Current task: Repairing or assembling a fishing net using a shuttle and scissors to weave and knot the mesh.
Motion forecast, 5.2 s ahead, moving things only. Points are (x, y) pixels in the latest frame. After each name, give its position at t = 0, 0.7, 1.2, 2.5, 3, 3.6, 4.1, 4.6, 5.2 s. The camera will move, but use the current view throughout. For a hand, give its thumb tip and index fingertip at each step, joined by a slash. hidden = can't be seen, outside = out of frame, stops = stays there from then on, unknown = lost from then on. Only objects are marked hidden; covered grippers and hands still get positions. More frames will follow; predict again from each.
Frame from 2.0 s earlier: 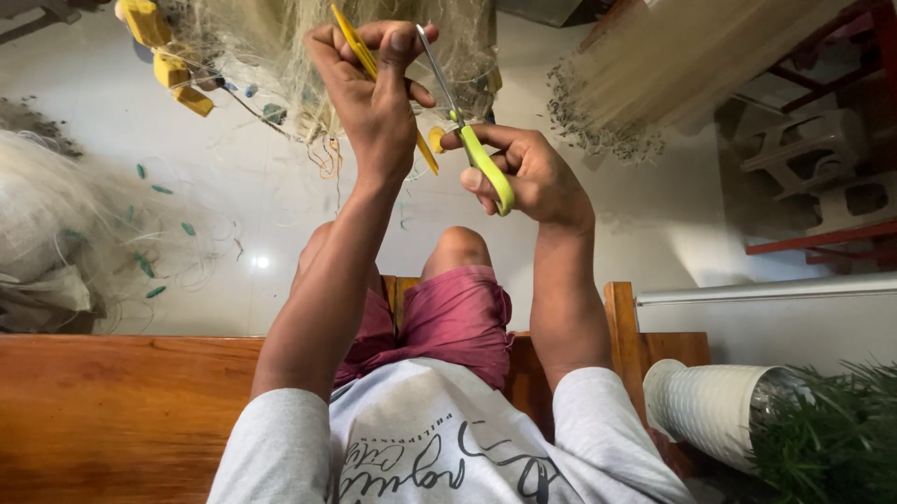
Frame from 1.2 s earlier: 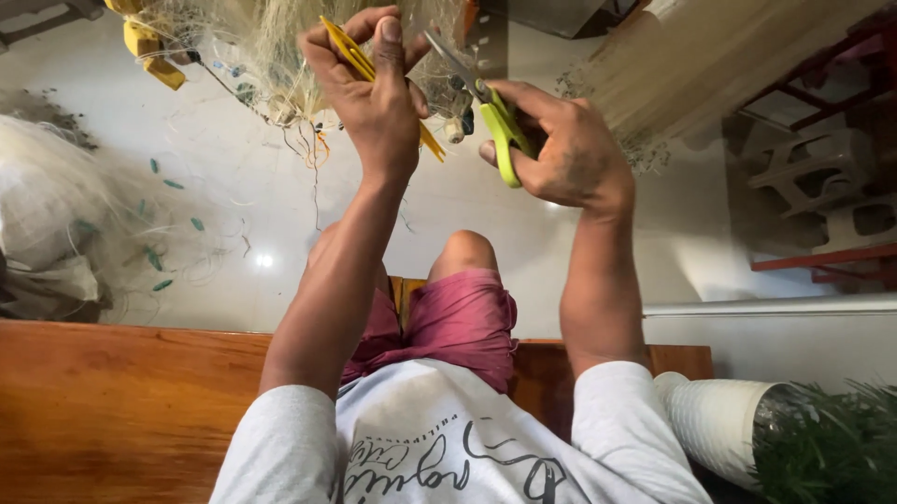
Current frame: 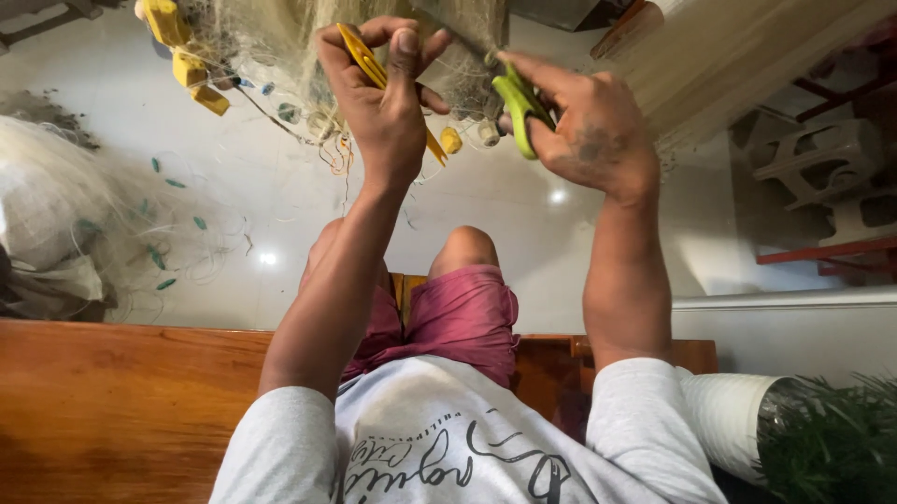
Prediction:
green-handled scissors: (505, 77) (476, 16) (488, 10) (489, 29) (534, 98) (517, 93) (536, 108) (431, 351) (439, 347)
yellow netting shuttle: (390, 91) (421, 101) (415, 105) (397, 117) (395, 118) (394, 113) (384, 112) (340, 97) (446, 91)
pale fishing net with yellow floats: (306, 53) (326, 51) (327, 42) (318, 45) (322, 47) (318, 50) (317, 47) (339, 38) (370, 45)
left hand: (403, 37)/(381, 39) (451, 62)/(423, 52) (431, 54)/(412, 58) (420, 66)/(402, 76) (422, 65)/(392, 67) (425, 60)/(394, 67) (413, 63)/(384, 60) (357, 43)/(325, 31) (480, 65)/(462, 42)
right hand: (509, 119)/(502, 49) (446, 24)/(454, 24) (451, 6)/(439, 18) (449, 45)/(474, 24) (520, 130)/(533, 59) (518, 119)/(518, 51) (526, 138)/(536, 81) (451, 353)/(434, 348) (473, 146)/(470, 110)

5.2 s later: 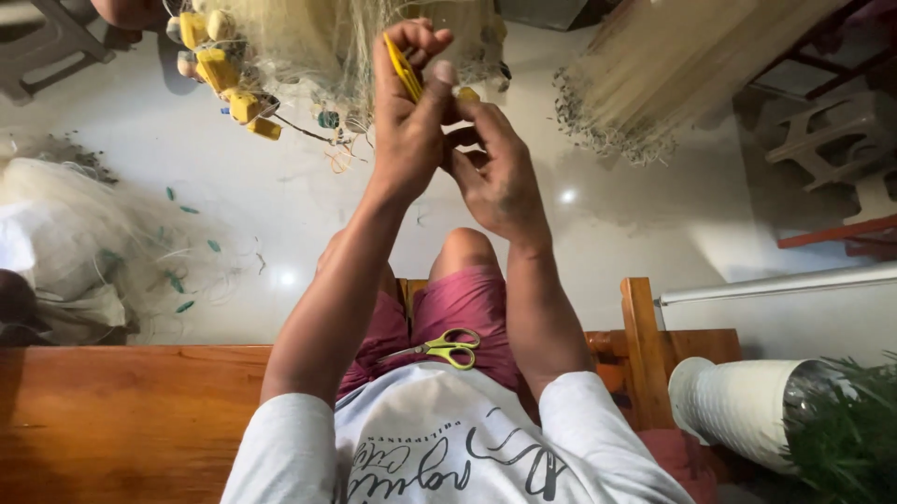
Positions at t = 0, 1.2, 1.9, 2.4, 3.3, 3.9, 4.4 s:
yellow netting shuttle: (416, 92) hidden (696, 61) (743, 84) (485, 81) (476, 21) (605, 13)
pale fishing net with yellow floats: (339, 56) (335, 66) (285, 65) (281, 65) (314, 51) (324, 51) (338, 52)
left hand: (445, 65)/(427, 44) (441, 97)/(400, 67) (419, 83)/(385, 48) (406, 80)/(377, 45) (428, 99)/(379, 57) (379, 62)/(382, 53) (421, 5)/(471, 7)

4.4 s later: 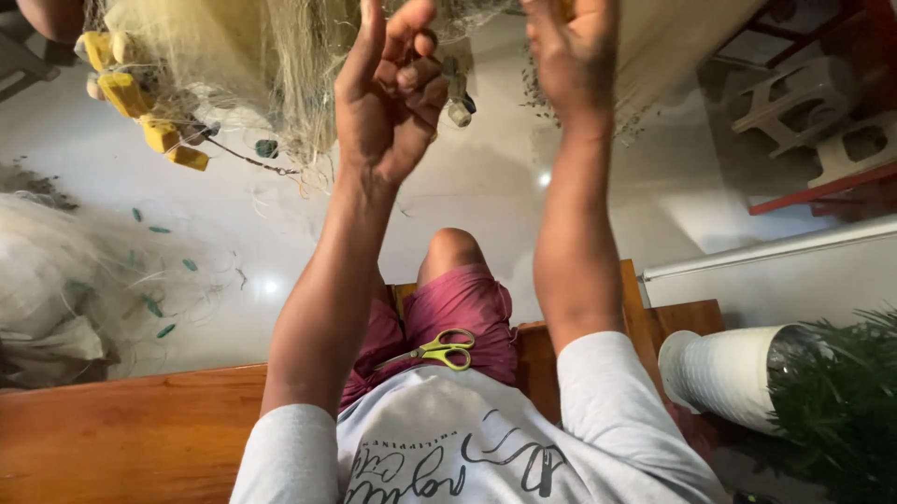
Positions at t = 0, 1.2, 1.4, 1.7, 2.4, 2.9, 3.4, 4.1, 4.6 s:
yellow netting shuttle: (563, 7) (476, 18) (468, 20) (474, 27) (451, 46) (457, 44) (458, 41) (457, 14) (405, 26)
pale fishing net with yellow floats: (287, 67) (260, 65) (258, 64) (247, 74) (241, 89) (242, 86) (253, 84) (248, 85) (239, 85)
left hand: (372, 11)/(424, 10) (333, 18)/(283, 29) (346, 2)/(280, 22) (357, 42)/(295, 42) (377, 66)/(314, 69) (367, 55)/(308, 63) (369, 53)/(308, 60) (360, 66)/(301, 68) (378, 61)/(313, 63)
right hand: outside (441, 32)/(445, 41) (433, 38)/(440, 48) (434, 37)/(440, 46) (401, 47)/(401, 57) (399, 46)/(393, 57) (399, 41)/(396, 60) (465, 21)/(459, 29) (409, 16)/(415, 19)

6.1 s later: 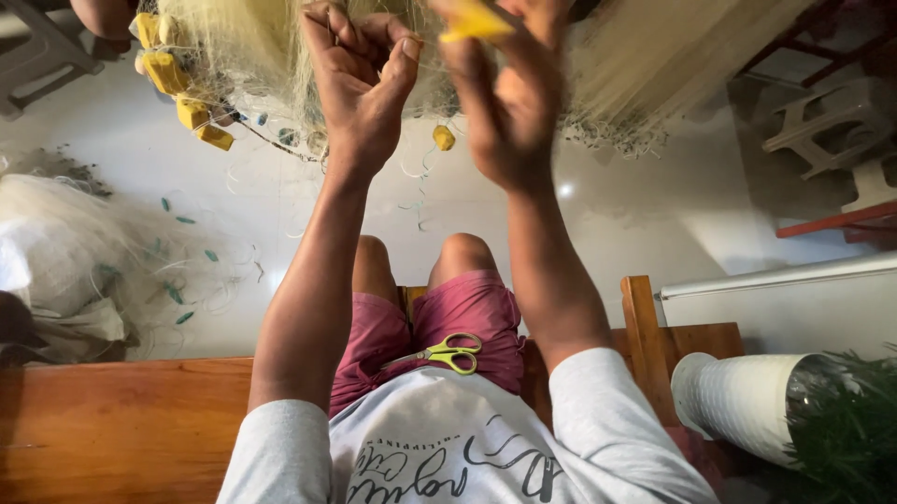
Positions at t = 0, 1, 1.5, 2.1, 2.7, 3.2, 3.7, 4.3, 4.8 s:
yellow netting shuttle: (479, 21) (472, 182) (467, 73) (419, 2) (599, 73) (492, 270) (478, 204) (418, 2) (402, 6)
pale fishing net with yellow floats: (308, 64) (288, 78) (276, 75) (289, 60) (298, 69) (294, 73) (267, 69) (266, 58) (281, 41)
left hand: (408, 39)/(350, 44) (398, 73)/(341, 68) (340, 36)/(313, 48) (388, 8)/(351, 17) (369, 12)/(345, 20) (394, 30)/(339, 45) (356, 45)/(340, 54) (320, 6)/(330, 30) (356, 13)/(355, 24)
right hand: (476, 46)/(469, 8) (452, 188)/(469, 216) (479, 64)/(484, 57) (395, 9)/outside (593, 101)/(600, 105) (455, 258)/(443, 246) (509, 205)/(478, 176) outside/(441, 5) (413, 4)/outside

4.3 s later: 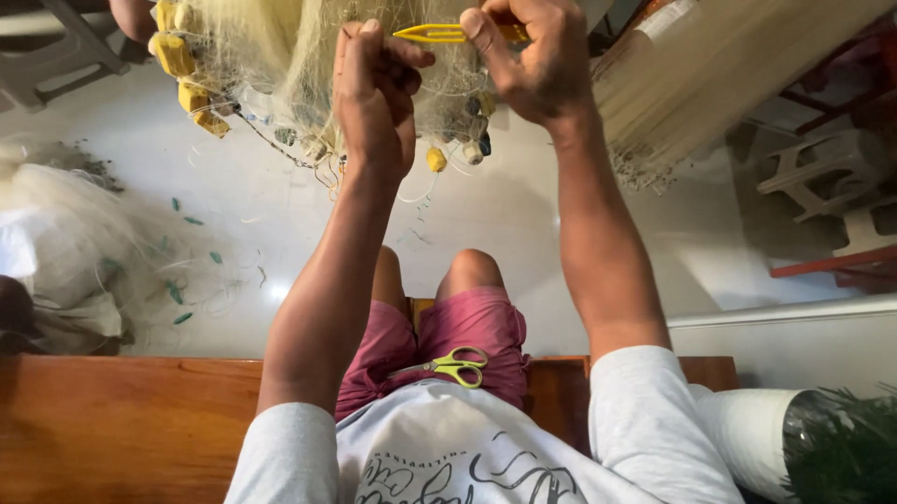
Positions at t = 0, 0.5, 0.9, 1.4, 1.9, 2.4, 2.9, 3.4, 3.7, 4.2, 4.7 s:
yellow netting shuttle: (462, 34) (449, 36) (728, 45) (514, 238) (466, 276) (525, 65) (429, 47) (349, 402) (497, 96) (464, 61) (467, 112)
pale fishing net with yellow floats: (320, 73) (334, 59) (339, 68) (331, 79) (340, 81) (348, 78) (352, 66) (336, 63) (325, 69) (320, 75) (339, 82)
left hand: (374, 30)/(381, 52) (404, 39)/(402, 49) (414, 40)/(406, 55) (427, 62)/(389, 73) (418, 104)/(384, 93) (449, 98)/(391, 81) (456, 88)/(422, 67) (417, 76)/(395, 64) (384, 72)/(382, 66) (400, 85)/(412, 84) (426, 90)/(408, 88)
right hand: (469, 17)/(481, 38) (459, 35)/(470, 10) (657, 73)/(605, 52) (493, 244)/(483, 240) (458, 276)/(444, 258) (547, 52)/(547, 27) (435, 55)/(443, 11) (370, 356)/(345, 353) (521, 114)/(509, 92) (467, 80)/(464, 46) (465, 140)/(458, 142)

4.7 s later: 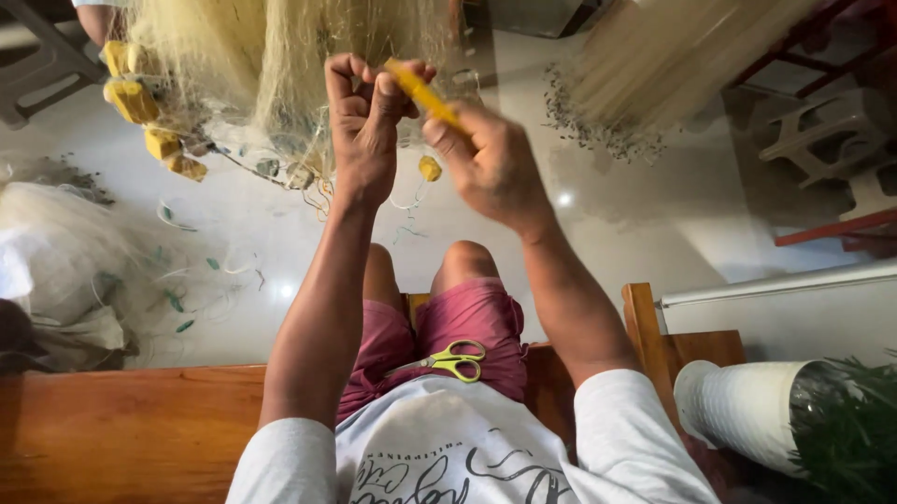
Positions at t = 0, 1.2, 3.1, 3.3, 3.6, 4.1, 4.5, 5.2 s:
yellow netting shuttle: (432, 104) (420, 210) hidden (584, 1) (534, 137) (510, 221) (496, 236) (519, 143)
pale fishing net with yellow floats: (294, 81) (345, 75) (283, 46) (296, 52) (317, 58) (336, 71) (330, 47) (330, 35)
left hand: (387, 83)/(370, 81) (399, 76)/(380, 83) outside/(403, 18) outside/(408, 25) (401, 14)/(418, 43) (397, 77)/(413, 79) (358, 91)/(377, 97) (409, 99)/(401, 84)
right hand: (431, 134)/(426, 136) (422, 219)/(404, 202) unknown

